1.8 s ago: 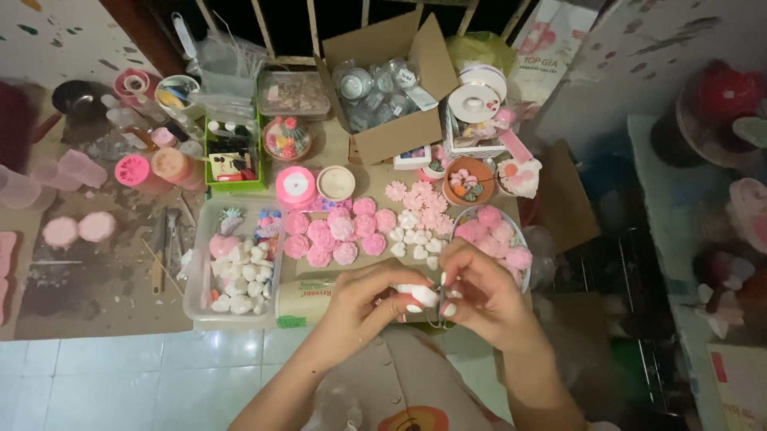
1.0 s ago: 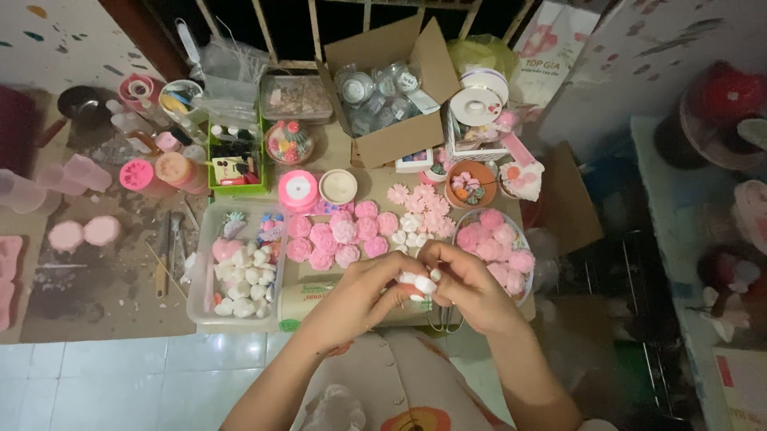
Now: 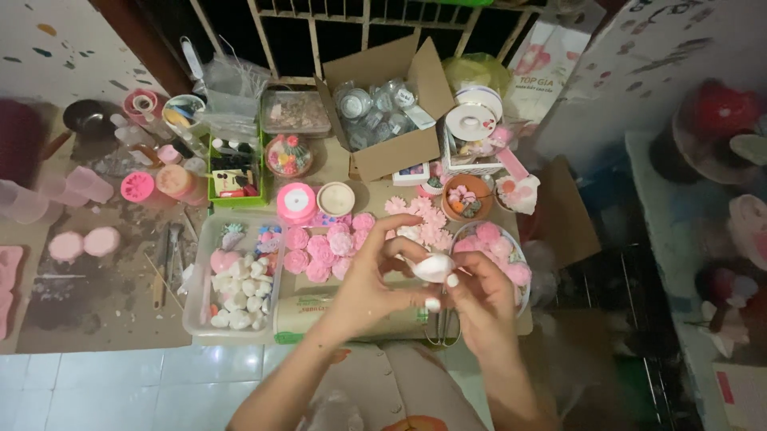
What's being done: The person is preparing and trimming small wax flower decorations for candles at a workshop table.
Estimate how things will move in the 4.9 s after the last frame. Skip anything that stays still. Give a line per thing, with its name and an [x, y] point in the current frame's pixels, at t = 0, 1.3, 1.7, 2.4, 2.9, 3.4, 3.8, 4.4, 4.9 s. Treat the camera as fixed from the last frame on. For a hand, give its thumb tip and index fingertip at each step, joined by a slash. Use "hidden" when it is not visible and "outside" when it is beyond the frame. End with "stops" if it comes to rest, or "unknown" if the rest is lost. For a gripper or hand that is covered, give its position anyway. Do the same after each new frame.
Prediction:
white wax heart: [433, 268] [431, 271] [426, 275] [387, 276] [255, 277] hidden hidden hidden hidden
left hand: [436, 307]/[424, 227] [427, 278]/[427, 260] [423, 282]/[430, 259] [387, 280]/[387, 264] [259, 279]/[253, 269] [228, 290]/[223, 287] [197, 328]/[208, 326] [290, 316]/[270, 298] [288, 314]/[269, 297]
right hand: [448, 280]/[443, 266] [438, 252]/[432, 251] [430, 261]/[417, 253] [390, 294]/[382, 261] [412, 292]/[414, 273] [440, 307]/[446, 299] [425, 296]/[425, 293] [424, 305]/[423, 297] [352, 300]/[350, 291]

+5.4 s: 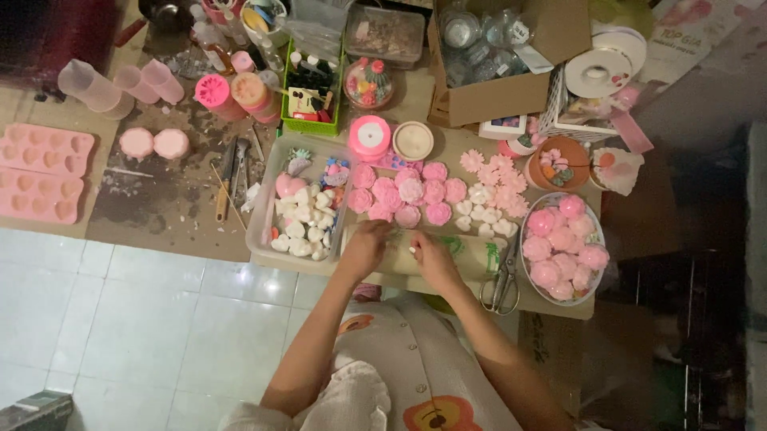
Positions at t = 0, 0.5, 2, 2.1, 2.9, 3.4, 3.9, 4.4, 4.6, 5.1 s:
white wax heart: hidden hidden hidden hidden hidden [475, 189] [401, 196] [374, 215] [370, 220] [370, 224]
left hand: [380, 244]/[385, 222] [386, 234]/[388, 230] [354, 234]/[358, 232] [353, 239]/[358, 239] [368, 227]/[379, 213] [362, 226]/[367, 221] [361, 230]/[367, 226] [359, 218]/[366, 214] [362, 211]/[367, 207] [361, 204]/[367, 199]
right hand: [417, 250]/[416, 244] [424, 241]/[424, 235] [427, 243]/[425, 235] [427, 244]/[424, 237] [499, 200]/[494, 182] [472, 193]/[476, 183] [411, 197]/[400, 182] [383, 218]/[371, 205] [382, 217]/[370, 209] [379, 227]/[369, 212]

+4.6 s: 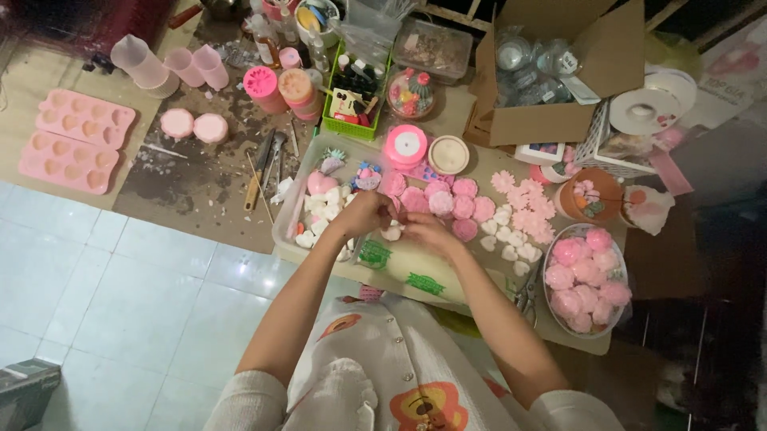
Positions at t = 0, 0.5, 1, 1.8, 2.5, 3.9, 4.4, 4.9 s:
metal scissors: [527, 295] [527, 295] [527, 295] [527, 295] [522, 310] [437, 277] [421, 268] [406, 264]
left hand: [387, 221]/[392, 218] [386, 214]/[392, 211] [389, 229]/[386, 225] [387, 240]/[392, 228] [383, 243]/[391, 236] [385, 228]/[390, 223] [389, 227]/[395, 224] [397, 217]/[402, 213]
right hand: [404, 230]/[392, 220] [400, 239]/[391, 224] [393, 247]/[397, 215] [393, 245]/[392, 237] [500, 319]/[528, 315] [434, 302]/[455, 285] [428, 288]/[439, 260] [409, 278]/[424, 260]

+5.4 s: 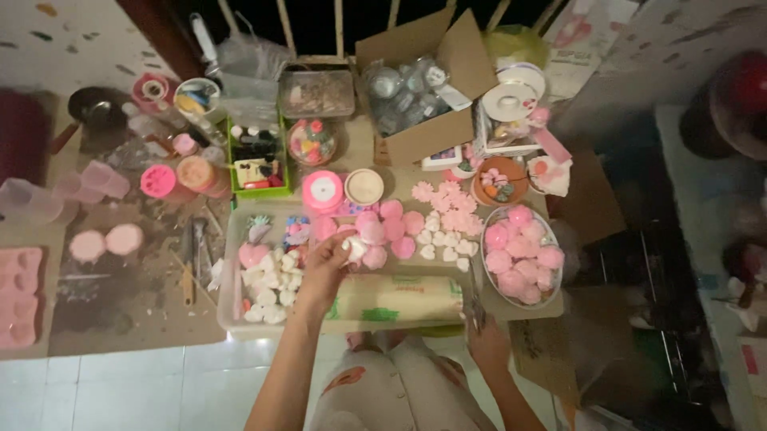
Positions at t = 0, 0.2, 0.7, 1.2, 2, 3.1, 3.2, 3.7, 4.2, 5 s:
white wax heart: [356, 249] [386, 246] [439, 253] [452, 246] [464, 281] [469, 280] [470, 285] [468, 284] [451, 258] [463, 263]
metal scissors: [475, 306] [486, 320] [486, 288] [602, 370] stops
left hand: [346, 247]/[353, 238] [375, 245]/[383, 242] [426, 250]/[429, 245] [441, 241]/[447, 237] [454, 271]/[463, 271] [464, 286]/[463, 270] [466, 290]/[467, 274] [469, 292]/[474, 271] [443, 265]/[445, 249] [447, 263]/[452, 252]
right hand: [467, 317]/[482, 321] [476, 334]/[490, 338] [467, 291]/[484, 294] [463, 268]/[462, 267] [472, 283]/[490, 275] [509, 279]/[511, 275] [512, 272]/[513, 272] [476, 269]/[469, 263] [484, 271]/[479, 260] [490, 277]/[495, 267]

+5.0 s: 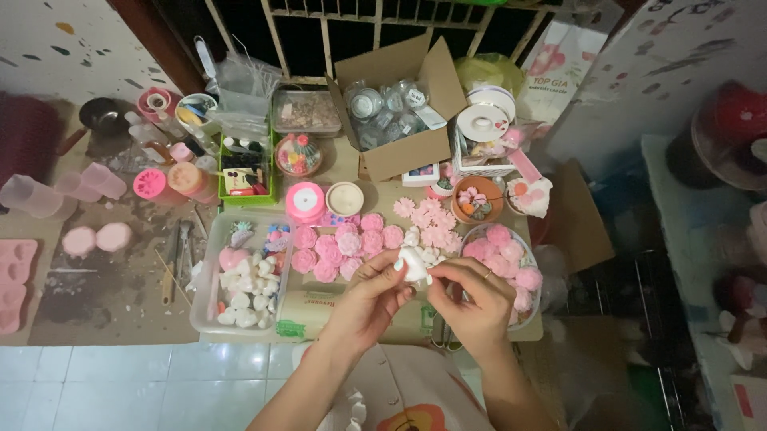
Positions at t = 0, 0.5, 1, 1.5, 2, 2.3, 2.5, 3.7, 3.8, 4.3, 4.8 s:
white wax heart: [412, 265] [415, 268] [419, 269] [416, 267] [406, 269] [412, 273] [415, 277] [418, 282] [418, 280] [418, 269] [420, 278]
left hand: [400, 265]/[406, 255] [400, 265]/[414, 261] [405, 272]/[415, 260] [416, 274]/[417, 257] [413, 277]/[408, 257] [414, 281]/[418, 257] [414, 283]/[413, 263] [414, 292]/[420, 277] [419, 292]/[423, 276] [422, 281]/[420, 242] [423, 292]/[431, 273]
right hand: [435, 278]/[436, 268] [435, 289]/[437, 272] [431, 274]/[438, 268] [424, 291]/[418, 279] [446, 293]/[456, 263] [430, 296]/[443, 266] [428, 292]/[436, 270] [443, 257]/[450, 253] [434, 251]/[439, 248] [422, 255]/[408, 250] [426, 260]/[406, 256]

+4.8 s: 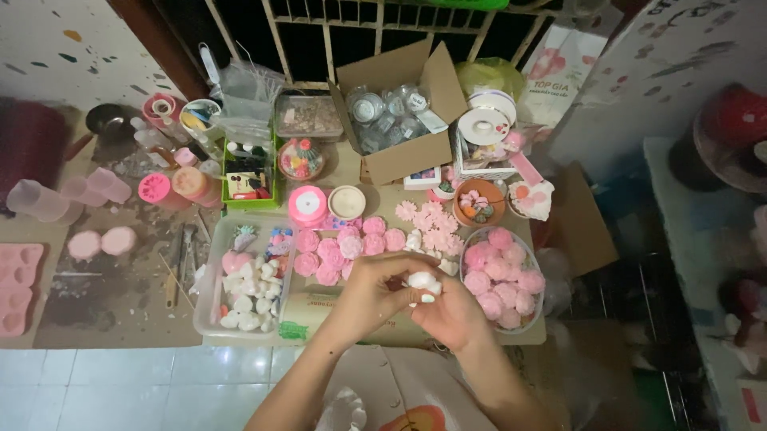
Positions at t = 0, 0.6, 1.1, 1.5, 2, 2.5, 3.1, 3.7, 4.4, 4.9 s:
white wax heart: [423, 283] [280, 287] hidden hidden hidden hidden hidden hidden hidden hidden
roll of plastic cling film: [358, 318] [358, 318] [353, 321] [357, 316] [346, 317] [345, 317] [342, 312] [348, 314] [355, 304] [360, 304]
left hand: [426, 297]/[434, 278] [288, 287]/[283, 285] [228, 302]/[219, 302] [227, 305]/[221, 301] [320, 317]/[309, 295] [326, 302]/[327, 297] [329, 284]/[332, 280] [335, 274]/[341, 271] [343, 270]/[343, 266] [345, 283]/[342, 281]
right hand: [429, 265]/[409, 261] [452, 305]/[464, 305] [442, 311]/[440, 309] [443, 307]/[440, 311] [429, 309]/[426, 309] [425, 306]/[423, 302] [351, 299]/[351, 290] [353, 292]/[350, 277] [368, 277]/[366, 272] [427, 269]/[427, 257]

